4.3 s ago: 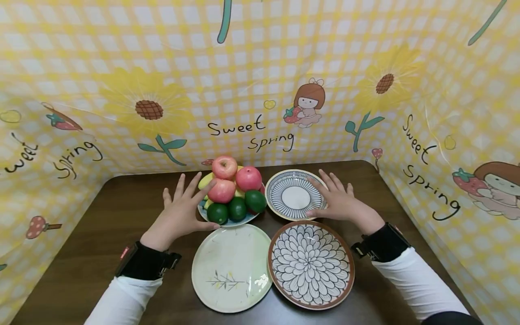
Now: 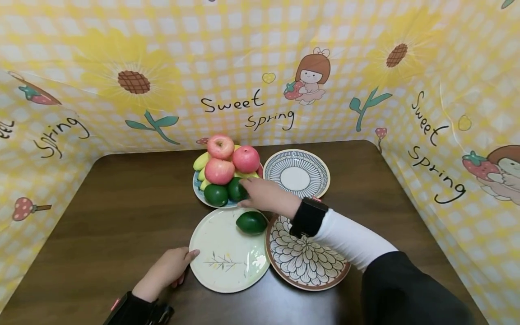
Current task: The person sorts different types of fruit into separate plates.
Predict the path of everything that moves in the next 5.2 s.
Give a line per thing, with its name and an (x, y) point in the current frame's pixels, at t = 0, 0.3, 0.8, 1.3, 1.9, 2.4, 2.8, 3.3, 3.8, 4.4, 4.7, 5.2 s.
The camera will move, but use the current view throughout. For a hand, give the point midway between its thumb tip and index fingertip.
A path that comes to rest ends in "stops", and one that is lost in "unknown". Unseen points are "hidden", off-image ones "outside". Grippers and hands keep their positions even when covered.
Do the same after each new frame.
green lime: (237, 189) (236, 189) (234, 188) (235, 188) (246, 188) (247, 186) (232, 201) (234, 247) (238, 251) (241, 251) (246, 248) (246, 248)
right hand: (229, 195) (229, 187) (228, 190) (226, 187) (236, 187) (236, 185) (221, 200) (224, 247) (230, 254) (228, 254) (207, 221) (200, 197)

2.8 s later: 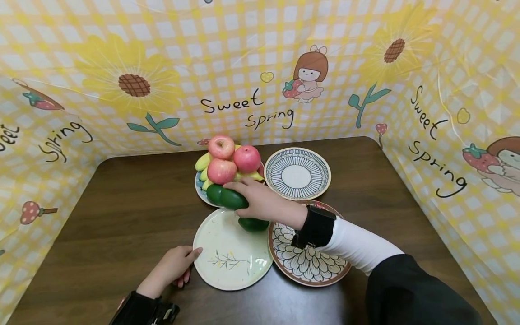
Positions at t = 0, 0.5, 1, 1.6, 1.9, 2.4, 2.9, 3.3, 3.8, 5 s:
green lime: (233, 200) (236, 245) (240, 249) (242, 249) (247, 245) stops
green lime: (214, 193) (214, 193) (214, 193) (214, 193) (214, 193) (214, 195) (216, 196) (220, 201) (217, 208) (219, 199)
right hand: (222, 200) (226, 246) (232, 252) (231, 252) (209, 220) (202, 197) (207, 196) (209, 203) (206, 208) (209, 200)

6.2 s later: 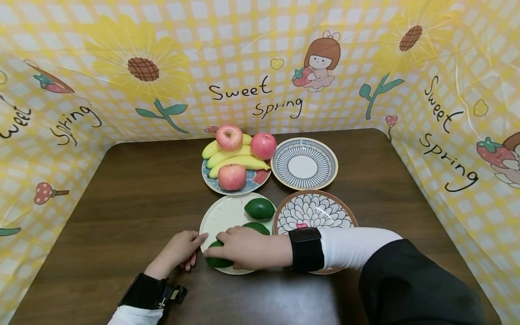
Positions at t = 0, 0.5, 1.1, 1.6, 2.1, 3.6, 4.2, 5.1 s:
green lime: (219, 256) (222, 258) (224, 260) (230, 260) stops
left hand: (197, 243) (197, 244) (197, 243) (197, 243) (198, 243) (226, 165) (234, 166) (238, 176)
right hand: (211, 257) (215, 261) (217, 265) (241, 221) (351, 217) (340, 226) stops

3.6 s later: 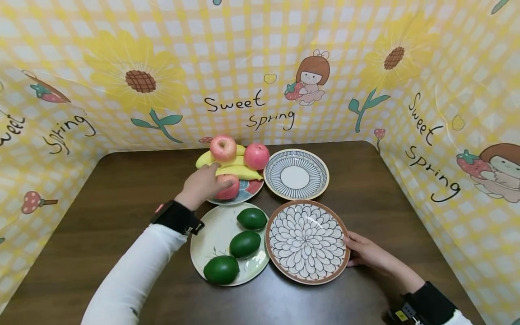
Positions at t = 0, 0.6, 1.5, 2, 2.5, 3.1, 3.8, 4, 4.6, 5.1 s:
pale red apple: (227, 187) (230, 187) (234, 186) (287, 200) (308, 219) (308, 220) (304, 216) stops
deep pink apple: (257, 156) (257, 156) (257, 156) (257, 156) (257, 156) (257, 156) (257, 156) (260, 157) (259, 157) (314, 180)
left hand: (218, 174) (227, 175) (230, 185) (284, 200) (304, 220) (303, 222) (268, 145) (261, 149) (259, 151) (315, 182)

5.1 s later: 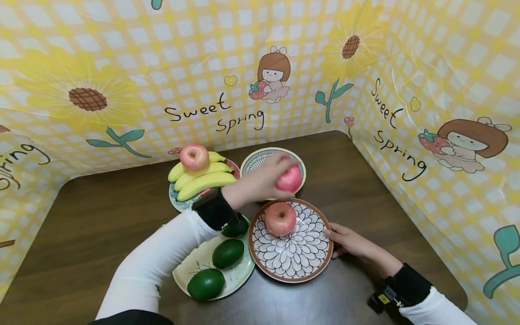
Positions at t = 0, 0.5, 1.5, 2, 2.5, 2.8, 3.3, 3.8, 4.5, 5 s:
deep pink apple: (288, 178) (312, 246) (310, 244) (310, 242) (307, 239) stops
pale red apple: (194, 157) (194, 157) (194, 157) (194, 157) (194, 157) (196, 156) (198, 156) (200, 157) (204, 157) (251, 184)
left hand: (288, 180) (312, 250) (308, 247) (310, 242) (239, 143) (214, 144) (199, 150) (196, 153) (203, 155) (250, 186)

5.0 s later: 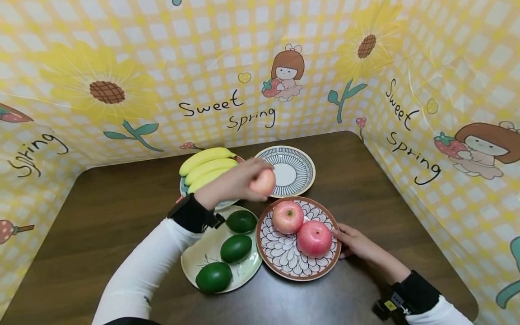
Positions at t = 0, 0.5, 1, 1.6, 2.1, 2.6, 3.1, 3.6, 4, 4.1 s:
pale red apple: (262, 181) (287, 246) (292, 259) (290, 257) (290, 255) stops
yellow banana: (210, 178) (210, 178) (210, 178) (210, 178) (210, 178) (210, 178) (210, 178) (221, 173) stops
left hand: (260, 183) (286, 248) (290, 262) (289, 262) (289, 256) (290, 255) (232, 163) (209, 173) (214, 176) (214, 178)
right hand: (320, 228) (320, 228) (320, 229) (320, 230) (320, 229) (320, 209) (302, 171) stops

